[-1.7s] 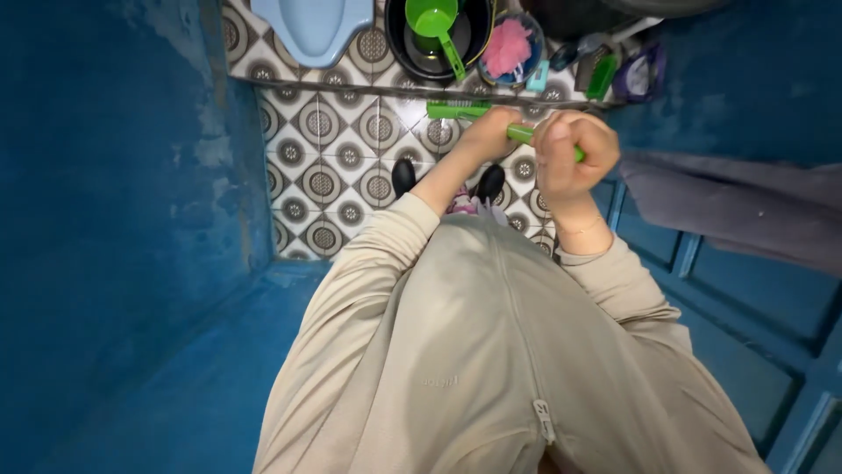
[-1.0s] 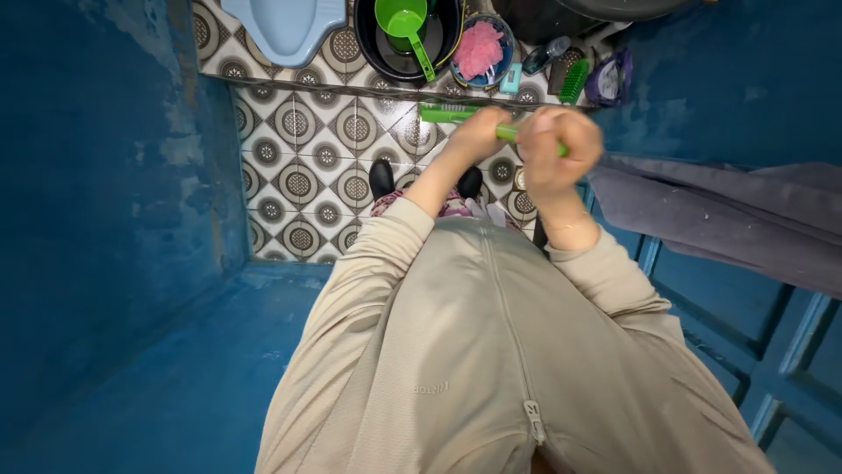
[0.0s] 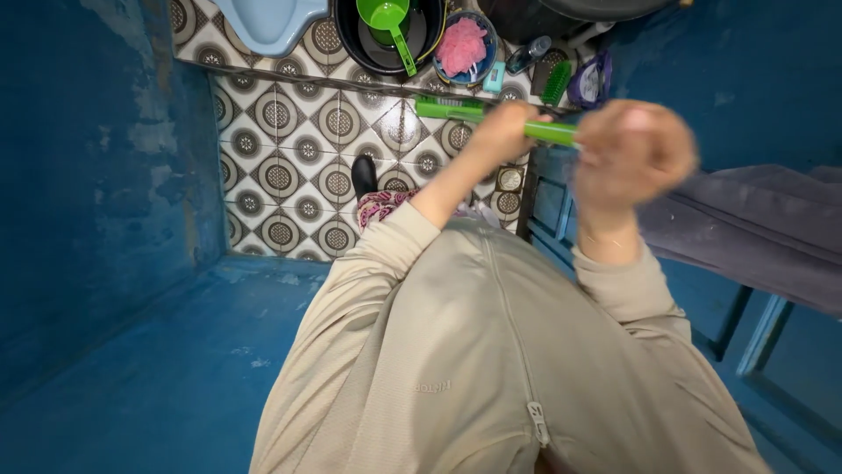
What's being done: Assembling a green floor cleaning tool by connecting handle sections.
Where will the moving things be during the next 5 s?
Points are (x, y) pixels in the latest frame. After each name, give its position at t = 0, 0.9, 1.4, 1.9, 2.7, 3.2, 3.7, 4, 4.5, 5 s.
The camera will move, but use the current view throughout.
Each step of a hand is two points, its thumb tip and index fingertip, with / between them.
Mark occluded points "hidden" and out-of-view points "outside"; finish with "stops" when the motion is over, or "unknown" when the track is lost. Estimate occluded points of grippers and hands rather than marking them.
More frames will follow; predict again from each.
green long-handled floor brush: (530, 129) (562, 142) (562, 145) (585, 132) (505, 111) (605, 116) (609, 106) (531, 88) (525, 68) (616, 77)
left hand: (546, 121)/(530, 130) (583, 134)/(560, 140) (583, 131)/(560, 140) (608, 124)/(586, 132) (511, 98)/(495, 114) (613, 113)/(593, 120) (624, 108)/(599, 120) (523, 101)/(523, 102) (514, 78)/(512, 85) (610, 94)/(603, 88)
right hand: (632, 116)/(629, 144) (742, 190)/(739, 174) (790, 190)/(768, 186) (755, 113)/(709, 153) (657, 89)/(641, 104) outside/(780, 128) (770, 52)/(742, 124) (634, 11)/(623, 84) outside/(648, 22) outside/(712, 25)

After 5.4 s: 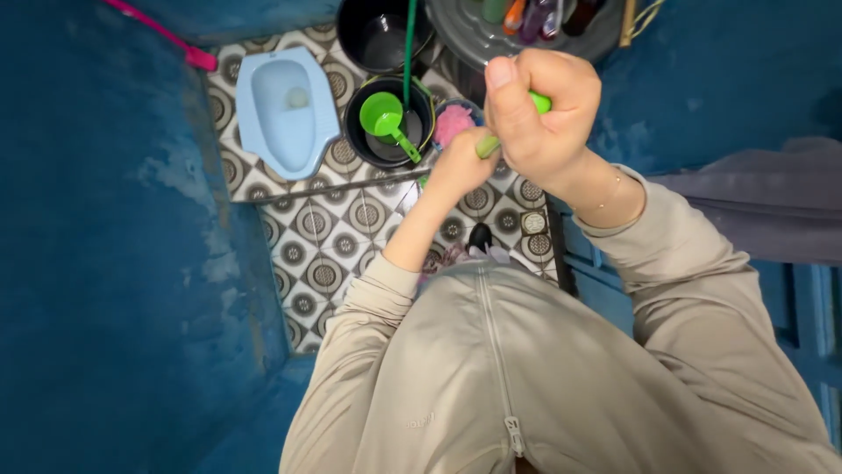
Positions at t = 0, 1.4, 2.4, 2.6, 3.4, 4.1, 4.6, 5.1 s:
green long-handled floor brush: (484, 147) (507, 153) (575, 147) (588, 147) (457, 167) (593, 149) (480, 164) (484, 163)
left hand: (493, 153)/(494, 153) (514, 157)/(513, 157) (588, 143)/(574, 151) (595, 151)/(588, 152) (469, 155)/(457, 171) (609, 146)/(593, 155) (497, 154)/(485, 168) (500, 152)/(491, 167)
right hand: (495, 70)/(520, 119) (567, 86)/(572, 129) unknown

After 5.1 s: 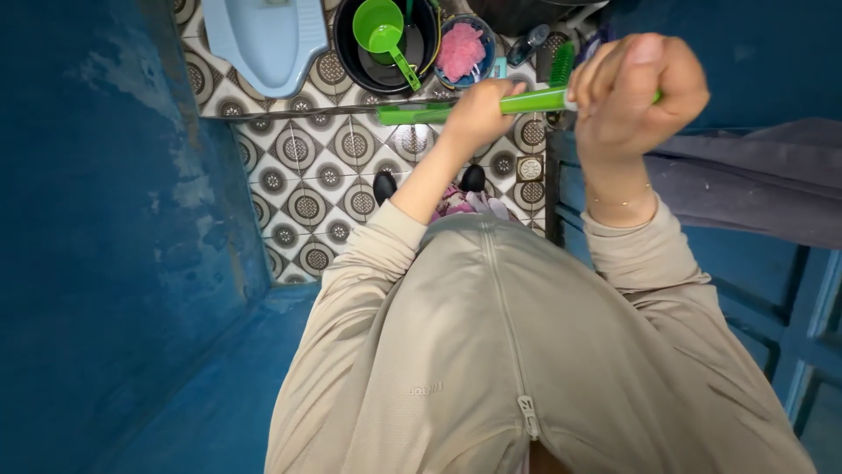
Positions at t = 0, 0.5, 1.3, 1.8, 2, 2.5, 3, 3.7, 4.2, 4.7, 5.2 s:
green long-handled floor brush: (508, 104) (597, 117) (467, 116) (584, 119) (607, 122) (497, 123) (513, 122) (572, 130) (482, 134) (597, 132) (543, 130)
left hand: (522, 91)/(508, 107) (612, 110)/(594, 120) (477, 100)/(464, 115) (594, 107)/(576, 117) (619, 115)/(599, 123) (507, 109)/(492, 122) (514, 115)/(504, 122) (561, 127)/(556, 125) (481, 115)/(466, 128) (590, 134)/(582, 130) (546, 122)/(530, 130)
right hand: (644, 42)/(627, 86) (663, 86)/(660, 143) (578, 81)/(573, 118) (703, 89)/(698, 141) (671, 100)/(672, 150) (584, 104)/(591, 140) (612, 88)/(605, 148) (648, 106)/(646, 163) (561, 109)/(566, 162) (660, 109)/(673, 167) (620, 111)/(625, 162)

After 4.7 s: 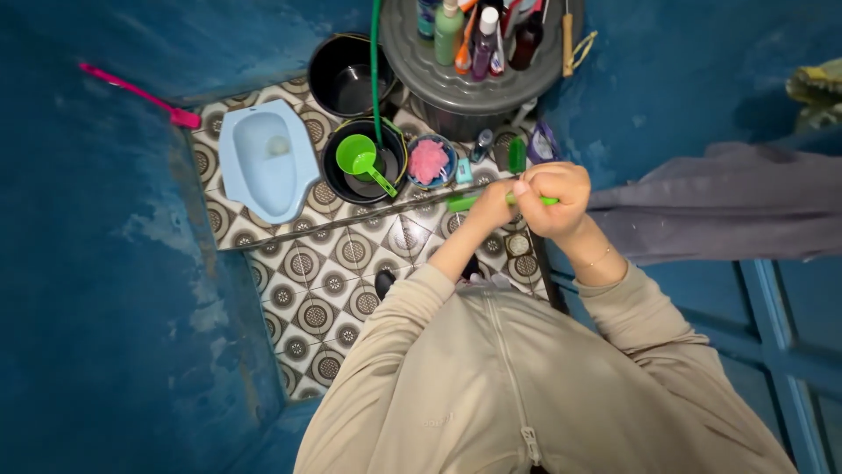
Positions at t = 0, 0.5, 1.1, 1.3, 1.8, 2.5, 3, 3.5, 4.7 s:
green long-handled floor brush: (510, 199) (469, 205) (456, 207) (492, 202) (467, 207) (465, 207) (539, 190) (554, 191) (521, 200)
left hand: (524, 202)/(517, 201) (484, 200)/(474, 208) (471, 195)/(463, 209) (505, 199)/(501, 203) (484, 201)/(479, 210) (478, 197)/(472, 210) (554, 184)/(540, 195) (565, 180)/(549, 194) (534, 203)/(526, 201)
right hand: (511, 173)/(544, 212) (488, 180)/(514, 215) (481, 184)/(507, 210) (499, 188)/(524, 210) (469, 197)/(497, 215) (485, 188)/(509, 212) (564, 176)/(592, 199) (598, 178)/(626, 205) (522, 183)/(557, 217)

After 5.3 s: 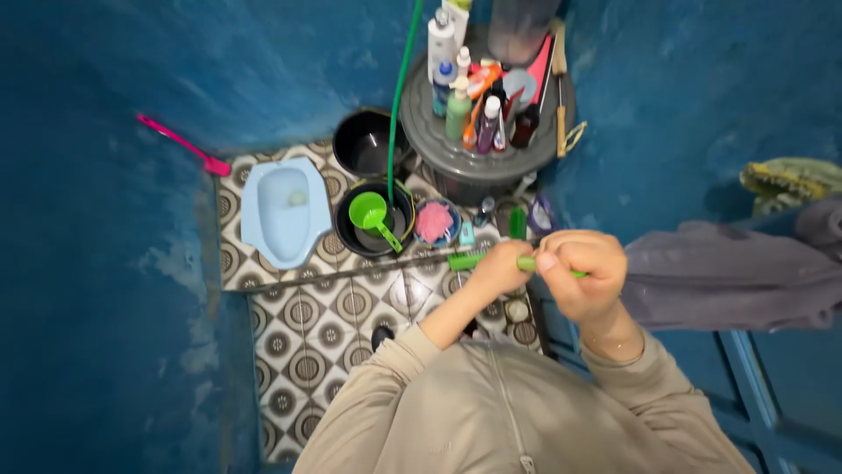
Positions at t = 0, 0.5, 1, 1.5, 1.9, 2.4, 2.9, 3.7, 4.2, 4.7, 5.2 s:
green long-handled floor brush: (524, 263) (501, 262) (512, 258) (491, 258) (493, 262) (479, 261) (471, 252) (455, 258) (451, 256) (446, 259) (444, 259)
left hand: (533, 265)/(528, 264) (511, 266)/(507, 265) (516, 266)/(519, 258) (496, 268)/(498, 263) (499, 267)/(500, 265) (491, 262)/(490, 264) (488, 257)/(484, 257) (480, 252)/(468, 263) (471, 255)/(464, 262) (465, 261)/(460, 266) (470, 255)/(460, 262)
right hand: (530, 242)/(574, 288) (500, 243)/(522, 276) (519, 232)/(549, 276) (490, 235)/(515, 270) (494, 238)/(528, 282) (471, 238)/(498, 270) (463, 220)/(498, 262) (456, 242)/(483, 270) (451, 235)/(472, 262) (439, 245)/(459, 267) (441, 236)/(476, 279)

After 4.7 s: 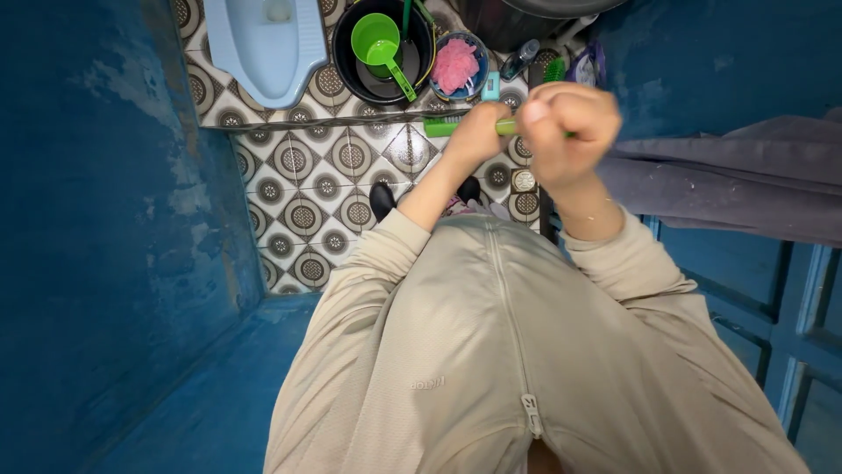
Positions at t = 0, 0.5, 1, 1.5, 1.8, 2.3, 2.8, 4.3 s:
green long-handled floor brush: (503, 126) (513, 129) (481, 137) (494, 133) (467, 135) (429, 130) (328, 132) (364, 112)
left hand: (511, 129)/(503, 134) (528, 122)/(511, 131) (497, 142)/(488, 140) (516, 123)/(498, 132) (481, 140)/(479, 138) (461, 132)/(451, 131) (375, 131)/(366, 130) (413, 112)/(405, 112)
right hand: (530, 109)/(549, 144) (577, 99)/(599, 172) (488, 115)/(517, 162) (537, 108)/(567, 168) (464, 112)/(498, 161) (409, 113)/(446, 157) (271, 110)/(318, 150) (323, 22)/(369, 104)

